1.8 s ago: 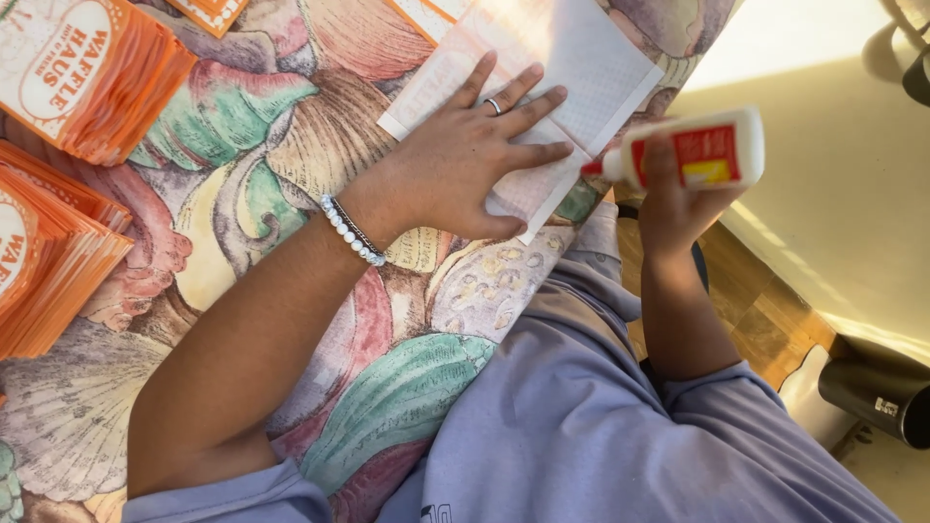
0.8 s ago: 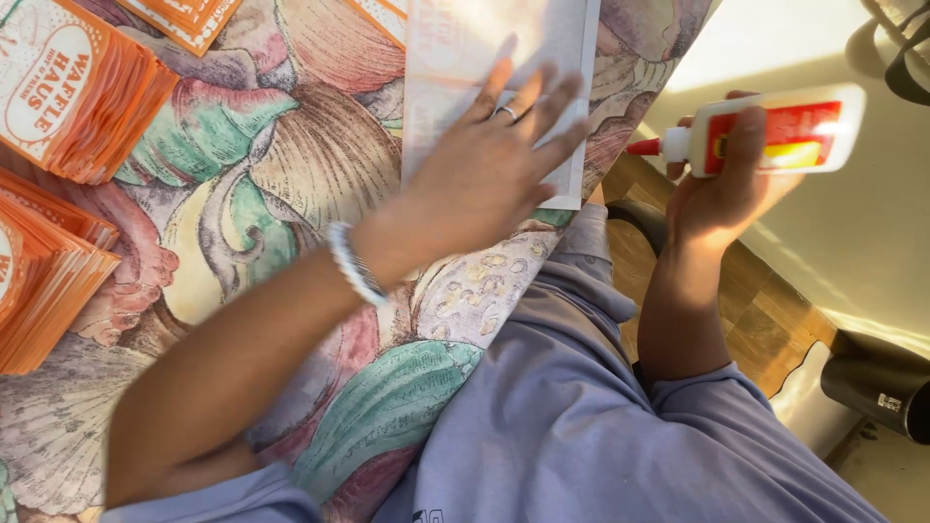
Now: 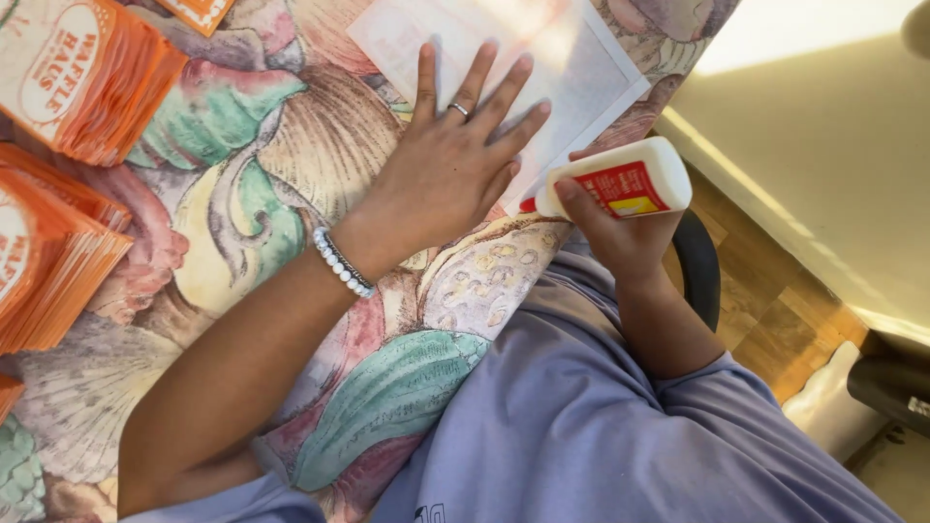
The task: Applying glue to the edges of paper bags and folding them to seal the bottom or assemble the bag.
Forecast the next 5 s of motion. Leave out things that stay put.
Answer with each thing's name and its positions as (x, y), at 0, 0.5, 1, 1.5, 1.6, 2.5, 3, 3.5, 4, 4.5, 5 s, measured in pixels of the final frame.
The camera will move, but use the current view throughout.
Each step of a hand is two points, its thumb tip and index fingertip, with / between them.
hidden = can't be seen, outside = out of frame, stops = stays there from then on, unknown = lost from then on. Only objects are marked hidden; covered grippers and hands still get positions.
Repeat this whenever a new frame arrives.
white glue bottle with red nozzle: (613, 185) (610, 193) (662, 150) (698, 118) (710, 109) (743, 72) (737, 76) (754, 52) outside outside outside
orange and white Waffle Haus paper bag: (501, 80) (495, 79) (495, 79) (496, 80) (496, 79) (496, 76) (492, 75) (495, 74) (484, 80) (463, 111) (469, 103)
left hand: (528, 170)/(552, 105) (523, 197)/(552, 129) (520, 194)/(550, 128) (519, 194)/(550, 128) (518, 194)/(550, 127) (518, 195)/(546, 124) (517, 194)/(547, 123) (521, 193)/(548, 119) (511, 211)/(537, 140) (477, 246)/(492, 201) (472, 240)/(486, 204)
right hand: (567, 176)/(595, 155) (566, 180)/(590, 163) (615, 138)/(640, 128) (661, 105)/(693, 99) (671, 98)/(722, 95) (705, 51)/(713, 67) (707, 55)/(718, 71) (726, 31)/(741, 42) outside outside (505, 78)/outside

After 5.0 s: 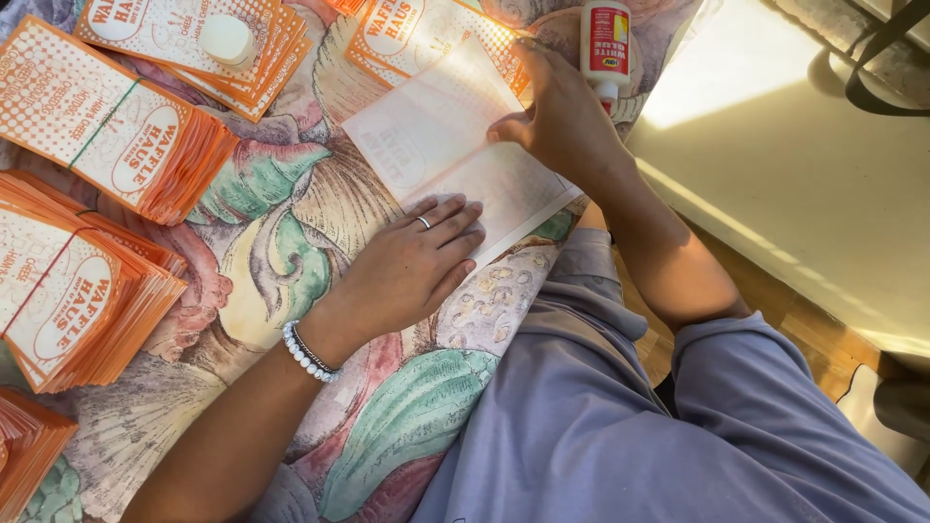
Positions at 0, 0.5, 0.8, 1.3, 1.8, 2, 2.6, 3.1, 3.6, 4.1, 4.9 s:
orange and white Waffle Haus paper bag: (462, 157) (464, 153) (466, 155) (502, 196) (488, 289) (509, 272) (494, 194) (493, 236) (500, 270) (488, 255) (462, 271)
left hand: (475, 262)/(483, 234) (474, 251)/(483, 230) (475, 245)/(487, 222) (355, 142)/(396, 182) (470, 249)/(483, 252) (469, 240)/(473, 236) (441, 205)/(437, 196) (452, 215)/(451, 196) (448, 222)/(453, 207) (437, 206)/(435, 192) (400, 179)/(394, 176)
right hand: (489, 137)/(518, 43) (479, 125)/(496, 57) (488, 134)/(491, 44) (515, 129)/(514, 130) (496, 223)/(472, 210) (511, 202)/(485, 161) (514, 180)/(587, 50) (540, 181)/(645, 70) (542, 189)/(629, 84) (527, 178)/(620, 73) (459, 170)/(476, 168)

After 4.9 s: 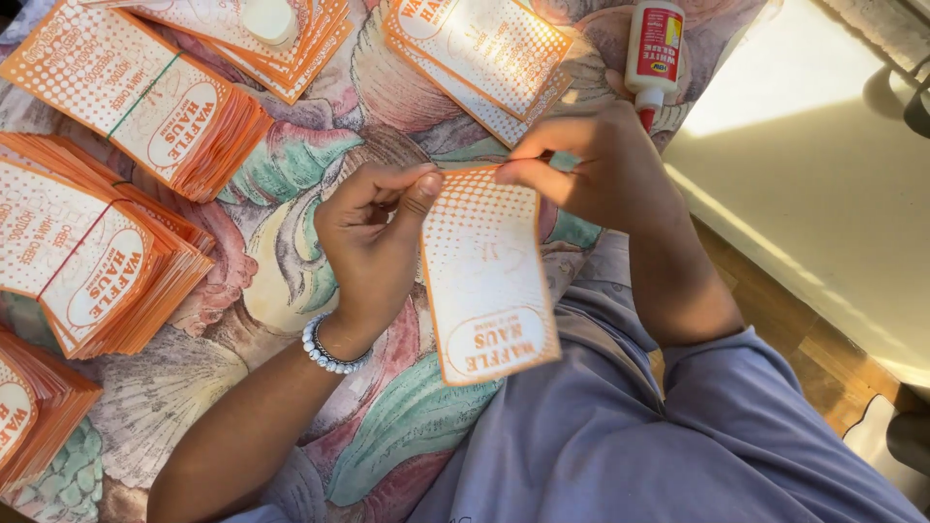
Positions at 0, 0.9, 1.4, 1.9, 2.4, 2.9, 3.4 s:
orange and white Waffle Haus paper bag: (487, 273) (507, 209) (515, 207) (518, 206) (533, 226) (520, 236) (521, 242)
left hand: (433, 175)/(427, 172) (432, 178)/(426, 177) (438, 185)/(434, 179) (438, 186)/(433, 178) (461, 211)/(454, 181) (528, 288)/(509, 220) (482, 297)/(469, 232)
right hand: (493, 170)/(510, 169) (575, 203)/(583, 103) (588, 169)/(637, 93) (597, 160)/(646, 93) (588, 162)/(603, 125) (535, 207)/(518, 195) (565, 190)/(551, 177)

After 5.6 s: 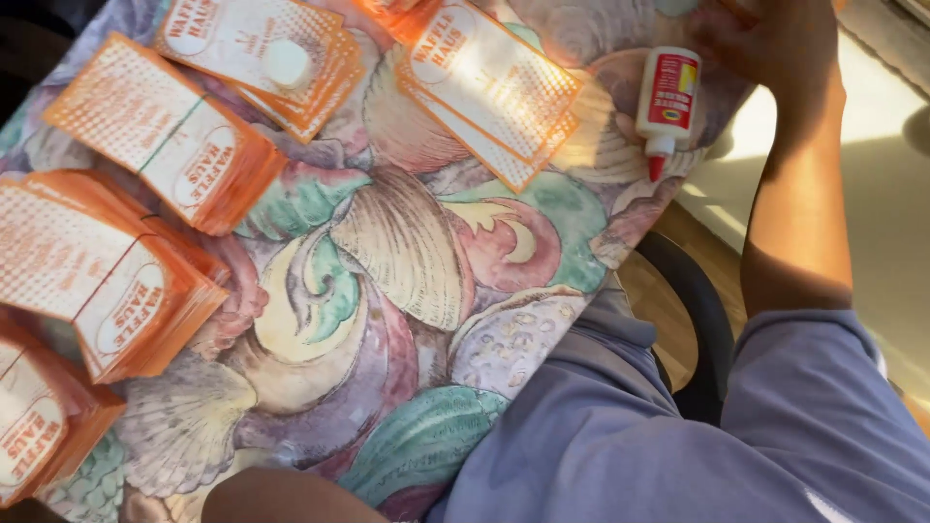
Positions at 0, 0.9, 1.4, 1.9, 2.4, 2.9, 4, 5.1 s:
white glue bottle with red nozzle: (667, 99) (667, 99) (667, 99) (667, 99) (667, 99) (805, 107) (570, 291) (617, 256)
orange and white Waffle Haus paper bag: (494, 80) (494, 80) (502, 86) (480, 125) (484, 170) (499, 176) (491, 200) (489, 200)

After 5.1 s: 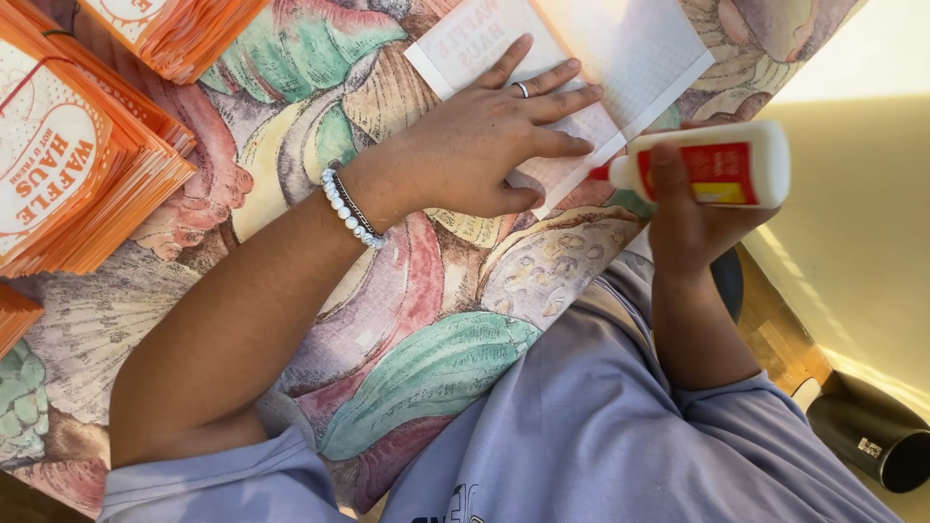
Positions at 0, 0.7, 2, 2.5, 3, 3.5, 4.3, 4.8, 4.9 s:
white glue bottle with red nozzle: (700, 166) (635, 215) (685, 177) (742, 134) (731, 143) (890, 129) (681, 203) (681, 208) (663, 227)
orange and white Waffle Haus paper bag: (564, 70) (560, 70) (557, 66) (556, 66) (557, 63) (536, 100) (567, 83) (559, 85) (557, 87)
left hand: (529, 198)/(591, 149) (528, 198)/(588, 148) (525, 197)/(589, 146) (530, 196)/(590, 144) (529, 194)/(588, 145) (525, 201)/(615, 129) (597, 214)/(618, 147) (573, 219)/(611, 155) (572, 222)/(610, 157)
right hand: (656, 143)/(705, 141) (597, 192)/(622, 181) (652, 139)/(688, 132) (707, 110)/(743, 103) (707, 107)/(739, 100) (886, 113)/(870, 98) (631, 197)/(667, 174) (631, 200)/(663, 183) (618, 212)/(651, 193)

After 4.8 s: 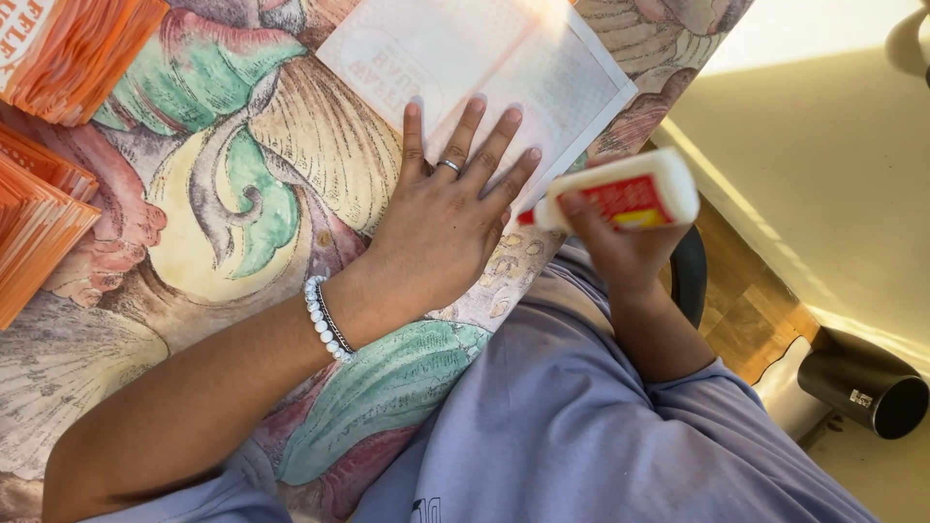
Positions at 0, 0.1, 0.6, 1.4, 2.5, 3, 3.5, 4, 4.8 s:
white glue bottle with red nozzle: (618, 196) (601, 216) (642, 181) (659, 155) (748, 73) (738, 77) (767, 28) outside outside
orange and white Waffle Haus paper bag: (477, 84) (475, 87) (475, 87) (478, 82) (481, 81) (482, 80) (481, 83) (477, 80) (497, 69)
left hand: (510, 218)/(540, 149) (509, 221)/(539, 152) (511, 217)/(540, 152) (509, 215)/(541, 150) (503, 215)/(540, 147) (504, 216)/(542, 148) (505, 217)/(541, 150) (511, 217)/(526, 182) (515, 219)/(528, 191)
right hand: (567, 193)/(597, 172) (557, 206)/(587, 184) (600, 162)/(632, 152) (626, 135)/(658, 123) (712, 52)/(714, 80) (711, 53)/(711, 77) (742, 8)/(747, 28) unknown

